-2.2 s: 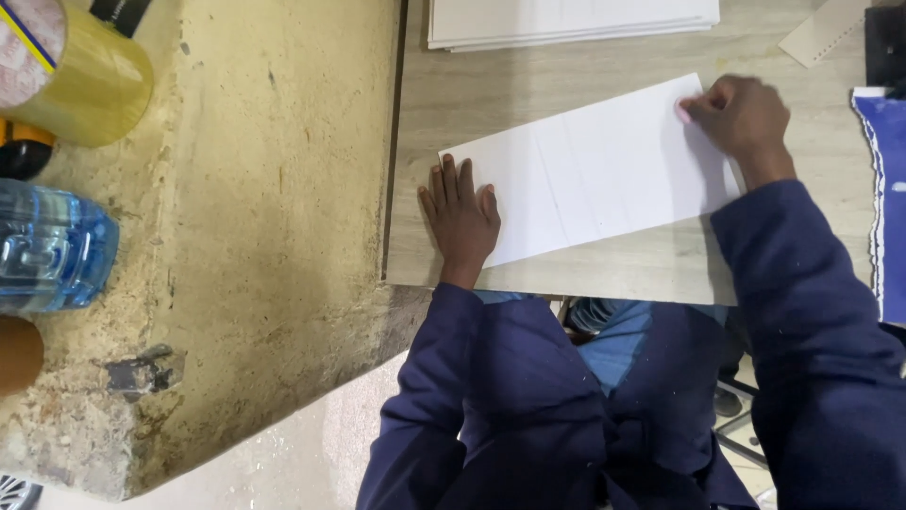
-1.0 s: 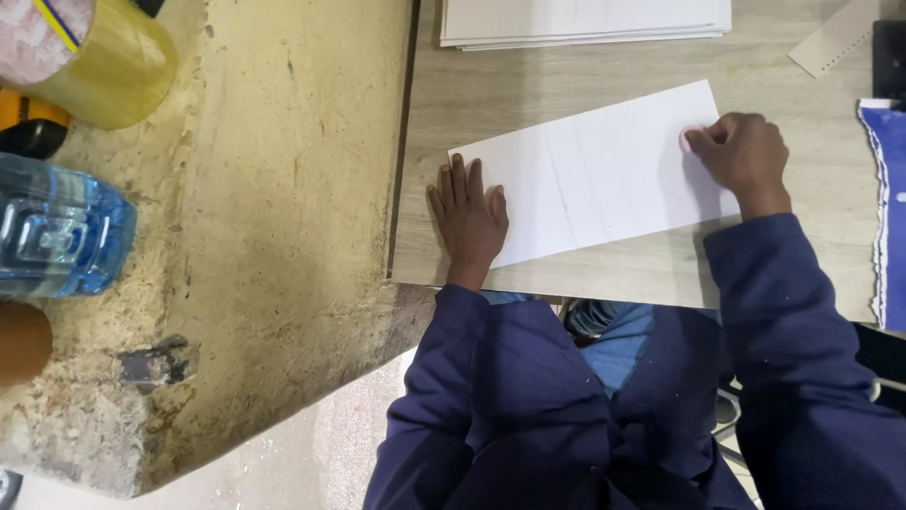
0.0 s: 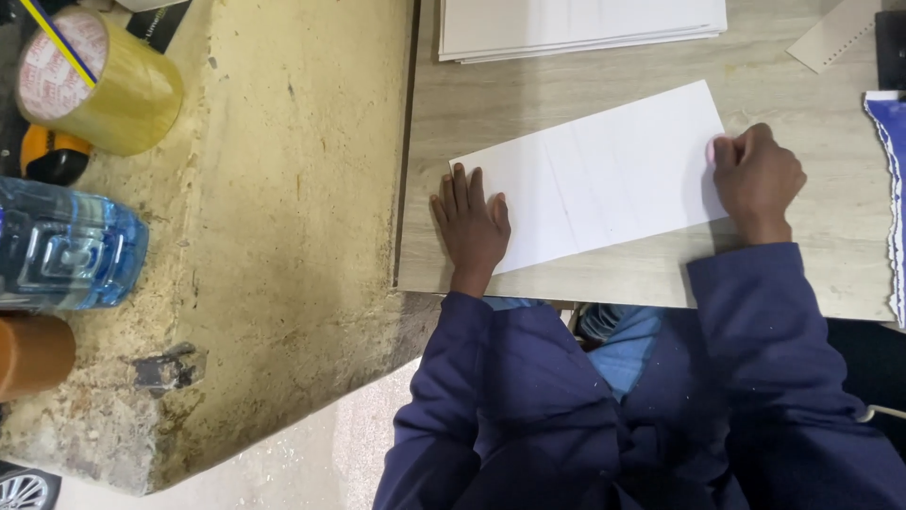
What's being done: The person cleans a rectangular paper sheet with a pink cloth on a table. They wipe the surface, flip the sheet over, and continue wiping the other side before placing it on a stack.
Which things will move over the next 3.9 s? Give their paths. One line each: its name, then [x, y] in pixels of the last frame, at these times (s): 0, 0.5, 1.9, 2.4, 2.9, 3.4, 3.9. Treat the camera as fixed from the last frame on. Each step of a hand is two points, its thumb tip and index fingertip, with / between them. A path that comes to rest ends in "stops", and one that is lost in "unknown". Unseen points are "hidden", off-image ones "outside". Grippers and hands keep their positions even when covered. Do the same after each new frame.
pink and white cloth: [713, 150] [712, 136] [664, 121] [581, 204] [642, 142] [643, 194] [558, 192]
left hand: [499, 196]/[476, 170] [499, 196]/[476, 170] [496, 197]/[480, 175] [494, 202]/[488, 182] stops
right hand: [726, 140]/[740, 158] [715, 129]/[733, 137] [676, 109]/[687, 118] [544, 219]/[541, 216] [585, 161]/[585, 163] [600, 215]/[603, 213] [515, 217]/[518, 217]

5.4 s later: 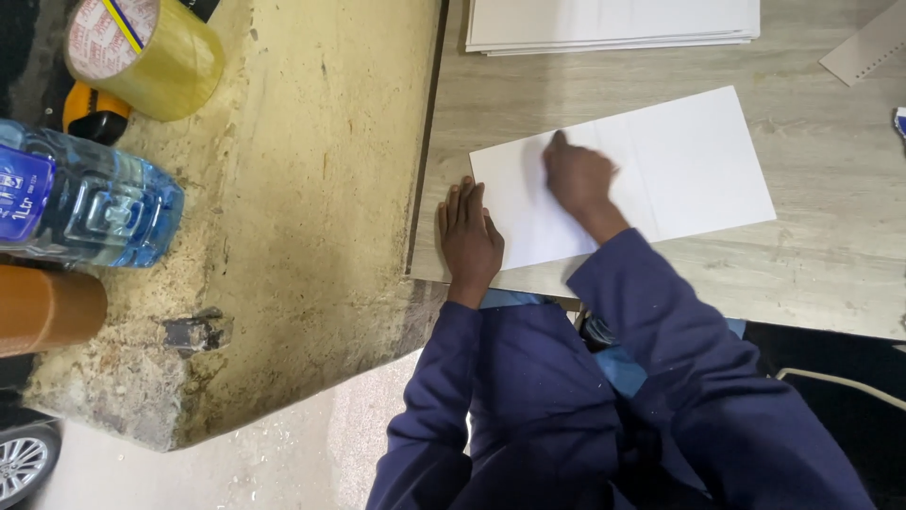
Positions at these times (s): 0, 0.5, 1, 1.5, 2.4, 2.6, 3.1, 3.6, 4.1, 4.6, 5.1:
pink and white cloth: [606, 162] [577, 167] [549, 172] [534, 171] [670, 197] [551, 240] [568, 229] [556, 233] [621, 197] [556, 178] [748, 174]
left hand: [484, 214]/[480, 188] [630, 264]/[623, 226] [616, 257]/[618, 220] [615, 254]/[619, 220] [504, 190]/[493, 160] [501, 190]/[492, 161] [498, 189]/[490, 164] [501, 190]/[492, 165] [506, 195]/[492, 169] [493, 192]/[487, 170] [504, 193]/[490, 175]
right hand: [553, 155]/[561, 139] [629, 125]/[645, 121] [490, 192]/[499, 183] [492, 213]/[496, 209] [616, 204]/[630, 207] [503, 262]/[515, 264] [520, 242]/[537, 247] [513, 260]/[525, 261] [623, 189]/[641, 193] [496, 185]/[505, 177] [764, 161]/[773, 173]

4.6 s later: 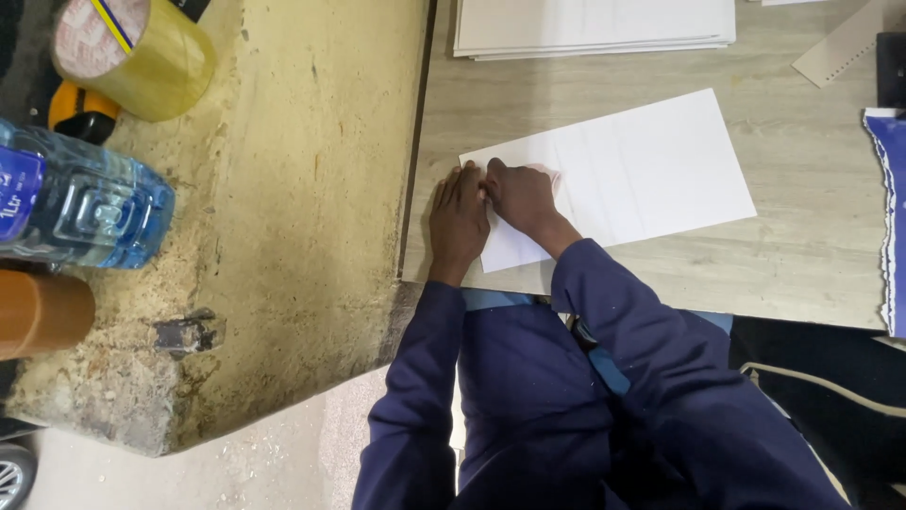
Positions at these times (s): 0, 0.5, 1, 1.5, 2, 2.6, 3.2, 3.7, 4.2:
pink and white cloth: [545, 177] [729, 171] [532, 187] [460, 172] [462, 168] [474, 161] [478, 163] stops
white paper-covered cardboard sheet: [606, 181] [602, 180] [607, 182] [609, 201] [693, 73] [608, 29] outside outside outside
left hand: [483, 191]/[477, 170] [495, 192]/[480, 175] [484, 204]/[482, 184] [427, 182]/[426, 180] [432, 185]/[433, 181] [446, 180]/[447, 175] [451, 182]/[452, 177] stops
right hand: [486, 185]/[494, 177] [744, 157]/[752, 170] [480, 208]/[484, 180] [527, 327]/[531, 271] [782, 111]/[758, 149] [682, 49]/[676, 63] [680, 4]/[669, 56] [777, 11]/[768, 21] [742, 24]/[740, 22]

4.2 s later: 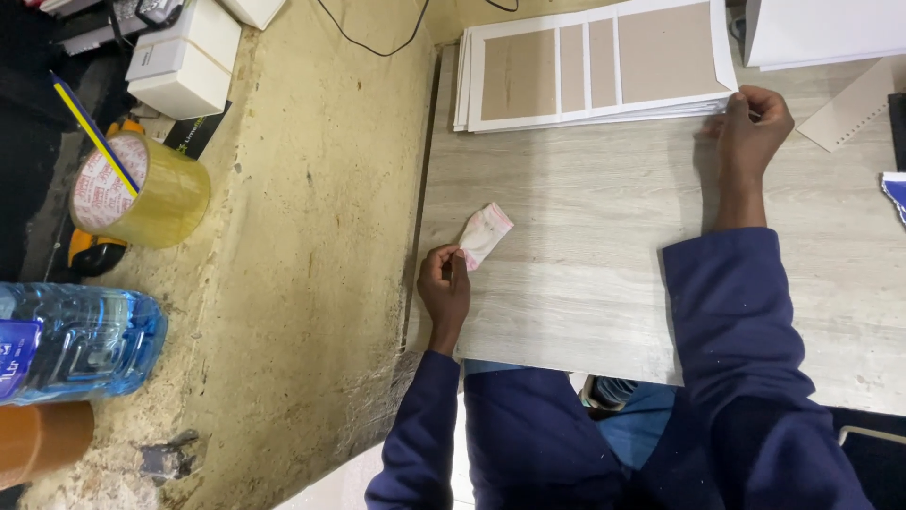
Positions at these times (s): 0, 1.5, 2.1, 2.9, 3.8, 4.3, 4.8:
pink and white cloth: [484, 234] [488, 231] [486, 232] [489, 232] [489, 234] [444, 256] [549, 404]
white paper-covered cardboard sheet: [831, 30] [816, 22] [835, 24] [847, 27] [831, 40] [569, 259] [560, 291]
left hand: [458, 253]/[459, 249] [461, 252]/[461, 246] [460, 252]/[460, 246] [463, 252]/[463, 247] [462, 255]/[463, 248] [419, 273]/[420, 270] [499, 382]/[508, 370]
right hand: [741, 96]/[739, 94] [767, 68]/[762, 74] [786, 76]/[781, 79] [902, 52]/[868, 84] [864, 47]/[814, 41] [625, 261]/[617, 265] [582, 392]/[576, 369]

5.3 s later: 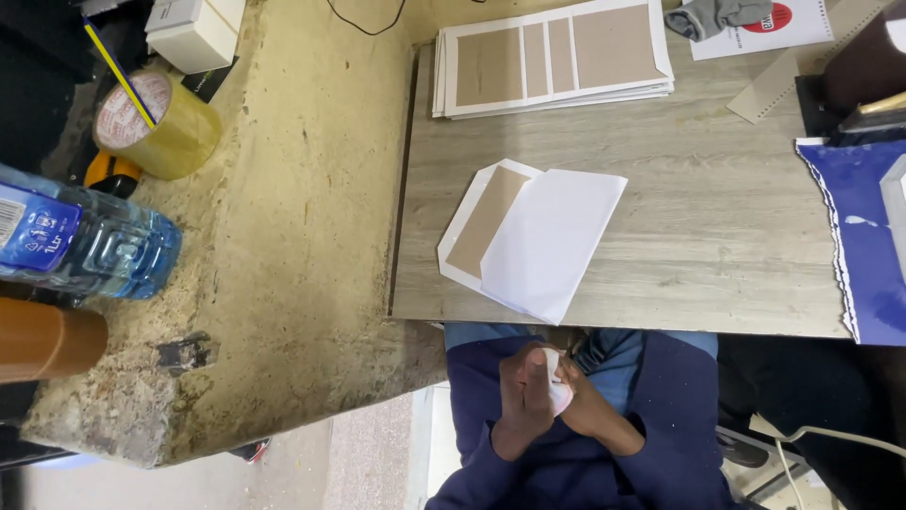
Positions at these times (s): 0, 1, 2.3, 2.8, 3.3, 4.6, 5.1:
pink and white cloth: [555, 382] [584, 339] [578, 120] stops
white paper-covered cardboard sheet: [532, 239] [535, 238] [534, 256] [543, 256] [550, 256] [574, 263] [581, 269]
left hand: [542, 353]/[564, 380] [446, 250]/[426, 245] [475, 305]/[467, 276] [491, 306]/[473, 273] [507, 311]/[488, 276] [481, 335]/[461, 286] [432, 259]/[446, 242]
right hand: [536, 385]/[531, 368] [586, 346]/[569, 322] [578, 214]/[592, 160] [594, 326]/[589, 295] [584, 323]/[577, 301] [653, 306]/[663, 283] [733, 240]/[702, 254]

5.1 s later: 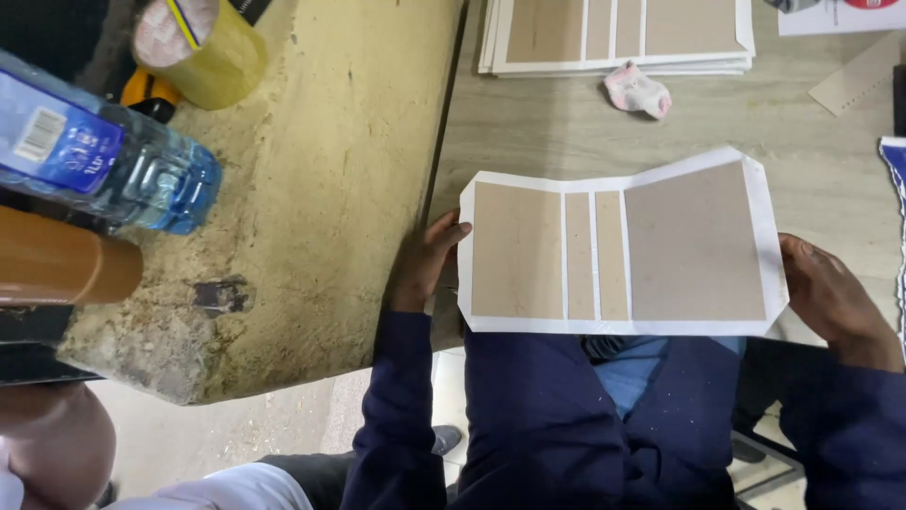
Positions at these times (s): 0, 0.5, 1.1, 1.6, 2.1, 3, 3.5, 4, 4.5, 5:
left hand: [468, 225]/[482, 208] [489, 196]/[477, 167] [503, 185]/[496, 170] [516, 180]/[522, 171] [591, 181]/[588, 175] [585, 203]/[591, 186] [587, 200]/[595, 168] [584, 203]/[590, 186] [534, 186]/[547, 165] [545, 192]/[543, 176]
right hand: [789, 239]/[750, 251] [731, 189]/[729, 190] [732, 180]/[712, 176] [602, 206]/[619, 164] [604, 204]/[620, 171] [607, 205]/[620, 189] [607, 205]/[611, 189] [604, 201]/[640, 165] [614, 201]/[635, 186] [615, 196]/[660, 173]

